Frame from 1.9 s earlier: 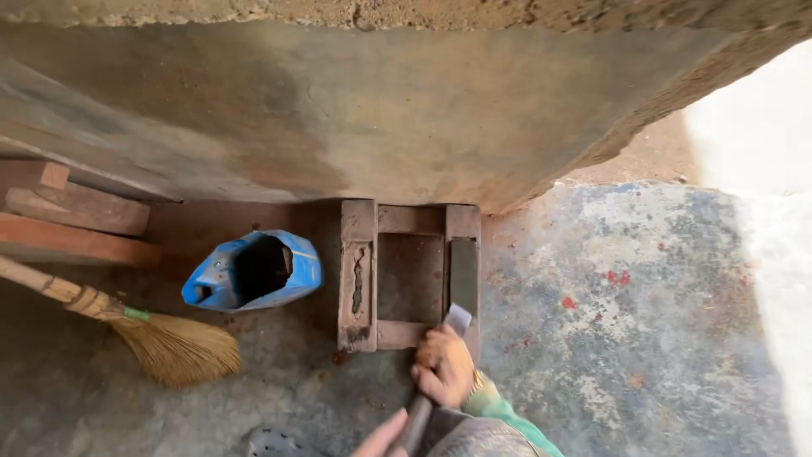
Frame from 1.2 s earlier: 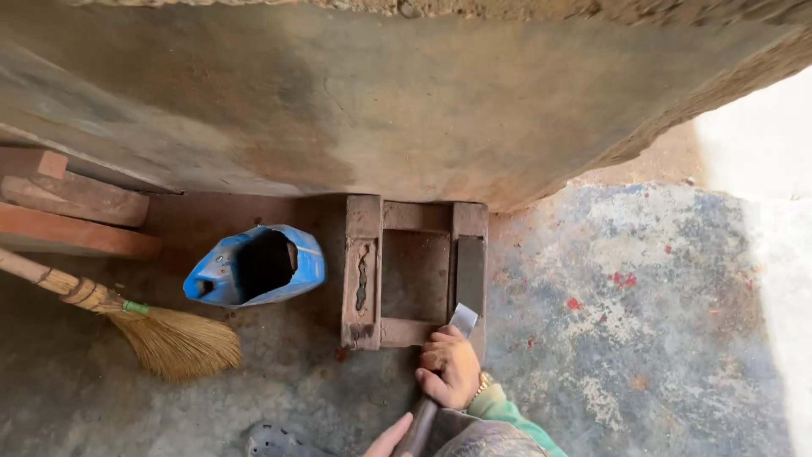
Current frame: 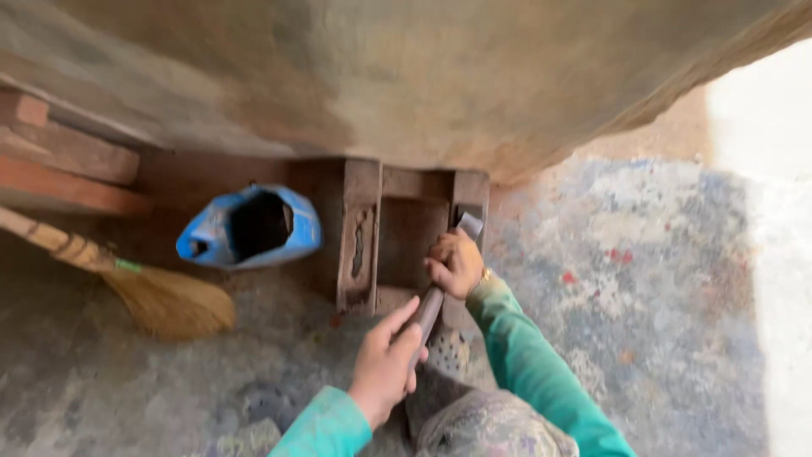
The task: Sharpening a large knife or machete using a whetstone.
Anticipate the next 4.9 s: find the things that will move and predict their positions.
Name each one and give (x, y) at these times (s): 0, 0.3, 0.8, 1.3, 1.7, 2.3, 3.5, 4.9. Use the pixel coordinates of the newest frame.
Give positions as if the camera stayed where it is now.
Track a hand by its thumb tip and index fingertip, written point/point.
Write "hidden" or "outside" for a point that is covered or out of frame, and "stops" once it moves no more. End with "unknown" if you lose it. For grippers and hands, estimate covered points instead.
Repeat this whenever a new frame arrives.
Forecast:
flat-ended steel knife with dark handle: (436, 291) (435, 273) (432, 325) (436, 292) (436, 292) (435, 310) (437, 342) (432, 335)
left hand: (414, 339)/(414, 306) (410, 343)/(413, 311) (414, 372)/(414, 340) (416, 357)/(415, 326) (414, 343)/(416, 314) (410, 362)/(413, 331) (380, 400)/(381, 359) (408, 375)/(410, 346)
right hand: (429, 271)/(438, 272) (429, 272)/(436, 274) (426, 301)/(435, 303) (432, 281)/(438, 282) (427, 276)/(439, 281) (426, 289)/(430, 288) (451, 345)/(439, 317) (425, 318)/(432, 319)

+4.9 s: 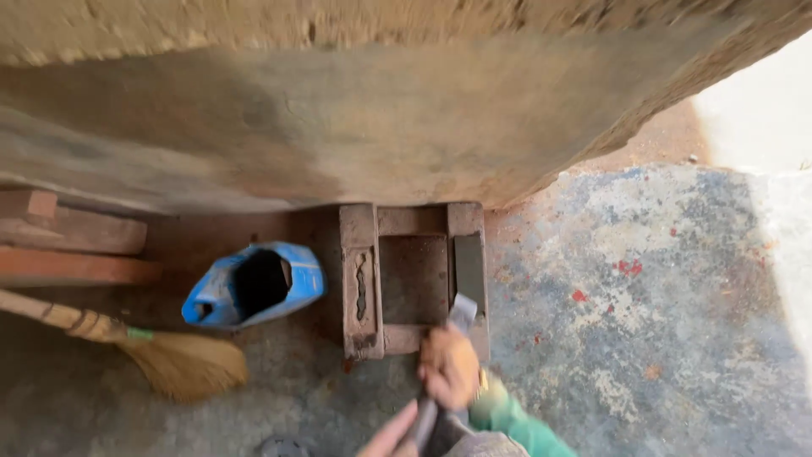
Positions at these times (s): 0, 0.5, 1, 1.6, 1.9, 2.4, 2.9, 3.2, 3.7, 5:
flat-ended steel knife with dark handle: (434, 385) (432, 340) (432, 372) (435, 323) (430, 359) (434, 354) (434, 398) (433, 371) (431, 388) (437, 359)
left hand: (414, 429)/(415, 396) (413, 387)/(412, 350) (416, 416)/(417, 381) (417, 371)/(418, 335) (414, 415)/(415, 378) (414, 392)/(417, 354) (415, 447)/(416, 408) (415, 423)/(414, 380) (410, 435)/(413, 394) (420, 399)/(418, 360)
right hand: (422, 368)/(430, 369) (424, 324)/(430, 327) (422, 350)/(429, 350) (429, 311)/(433, 311) (423, 347)/(427, 349) (426, 324)/(431, 324) (426, 370)/(427, 371) (422, 350)/(427, 352) (420, 364)/(427, 364) (428, 332)/(431, 333)

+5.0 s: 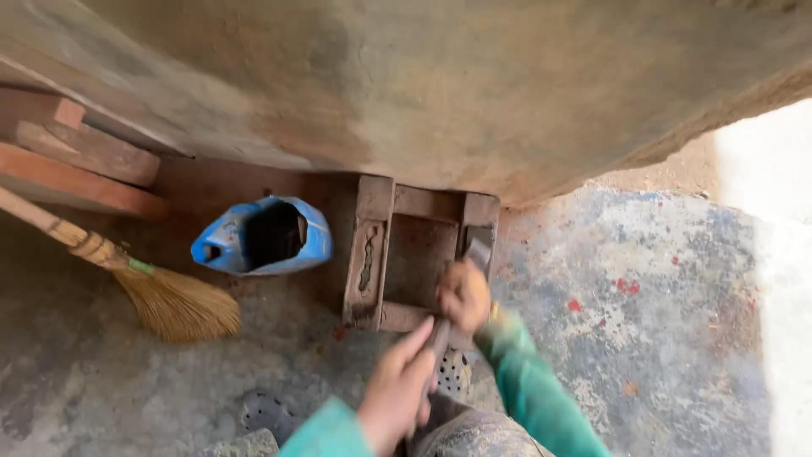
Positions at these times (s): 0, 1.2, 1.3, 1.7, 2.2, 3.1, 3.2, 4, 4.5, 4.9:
flat-ended steel knife with dark handle: (445, 322) (438, 344) (437, 322) (444, 314) (448, 333) (438, 348) (447, 299) (442, 312) (435, 349) (439, 364)
left hand: (427, 356)/(426, 321) (415, 387)/(421, 355) (420, 371)/(424, 339) (425, 364)/(430, 333) (426, 363)/(432, 330) (415, 388)/(419, 351) (428, 340)/(429, 304) (424, 344)/(427, 312) (418, 392)/(424, 355) (421, 397)/(427, 365)
right hand: (439, 296)/(441, 298) (433, 320)/(435, 321) (437, 304)/(441, 305) (440, 302)/(443, 306) (443, 304)/(446, 305) (430, 324)/(438, 330) (440, 283)/(445, 288) (435, 287)/(442, 292) (433, 327)/(435, 328) (437, 337)/(438, 335)

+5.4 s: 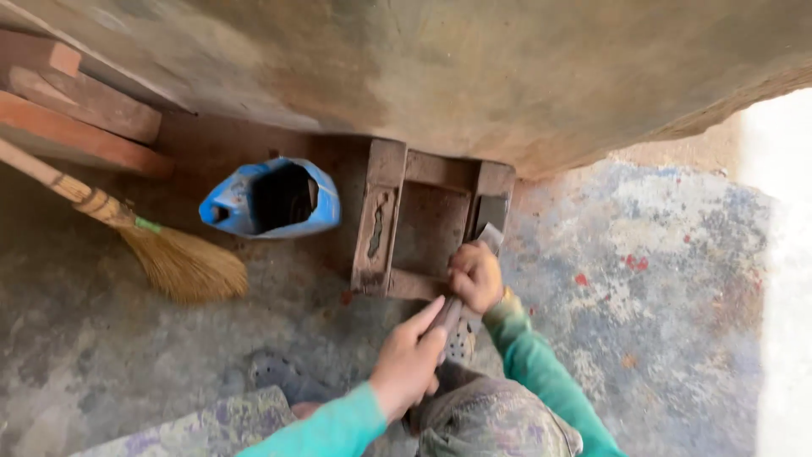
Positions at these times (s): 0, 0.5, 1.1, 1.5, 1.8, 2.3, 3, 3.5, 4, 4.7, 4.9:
flat-ended steel knife with dark handle: (454, 301) (453, 309) (442, 308) (451, 297) (449, 315) (459, 299) (455, 291) (451, 320) (442, 341) (445, 340) (451, 304)
left hand: (437, 346)/(442, 316) (436, 346)/(435, 311) (429, 354)/(433, 327) (436, 334)/(436, 303) (428, 360)/(433, 329) (439, 334)/(441, 304) (436, 330)/(438, 300) (435, 355)/(437, 322) (419, 396)/(424, 359) (427, 381)/(430, 345) (434, 340)/(435, 307)
right hand: (454, 289)/(454, 287) (448, 290)/(449, 289) (443, 296)/(446, 297) (447, 284)/(451, 285) (444, 297)/(450, 298) (450, 279)/(457, 284) (450, 279)/(454, 278) (447, 298)/(448, 297) (433, 326)/(445, 333) (440, 318)/(443, 318) (447, 287)/(451, 288)

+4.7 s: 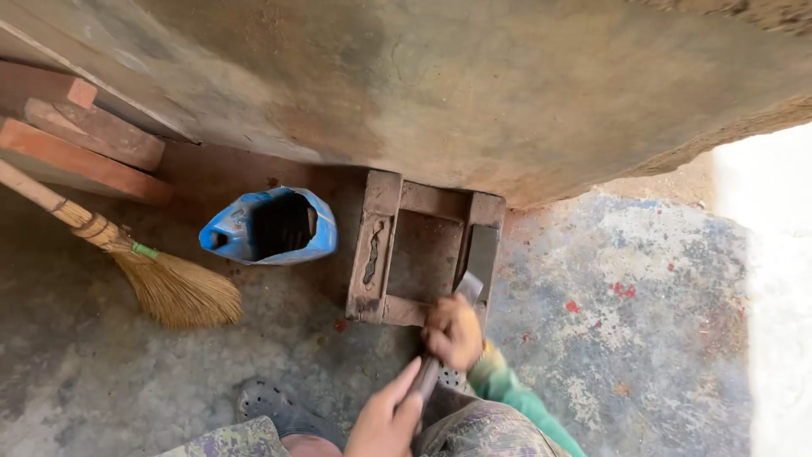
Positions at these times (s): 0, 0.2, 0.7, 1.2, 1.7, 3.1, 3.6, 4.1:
flat-ended steel knife with dark handle: (435, 352) (441, 316) (444, 334) (433, 367) (438, 312) (438, 353) (439, 333) (433, 342)
left hand: (417, 392)/(421, 356) (425, 351)/(426, 319) (423, 365)/(426, 333) (410, 402)/(415, 369) (421, 356)/(426, 328) (415, 395)/(421, 362) (407, 387)/(397, 362) (403, 395)/(390, 371)
right hand: (431, 330)/(434, 331) (438, 300)/(442, 301) (437, 311)/(442, 315) (430, 338)/(434, 338) (435, 301)/(439, 303) (430, 331)/(439, 335) (439, 331)/(444, 312) (456, 333)/(474, 297)

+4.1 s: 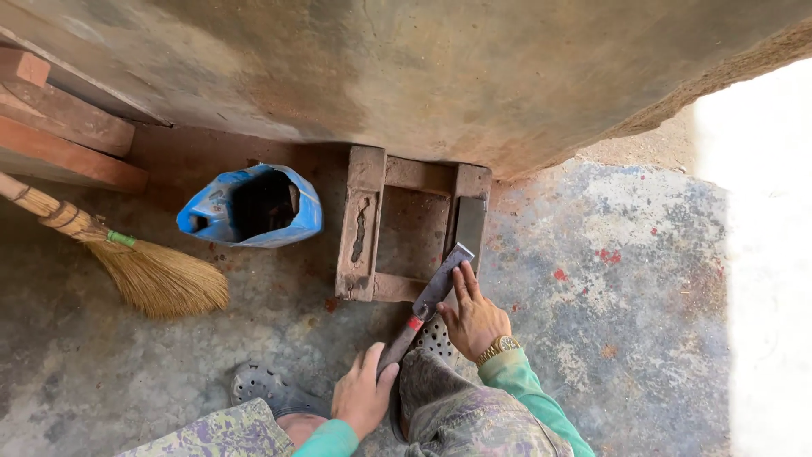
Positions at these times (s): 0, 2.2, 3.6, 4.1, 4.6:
flat-ended steel knife with dark handle: (420, 315) hidden hidden hidden (425, 294)

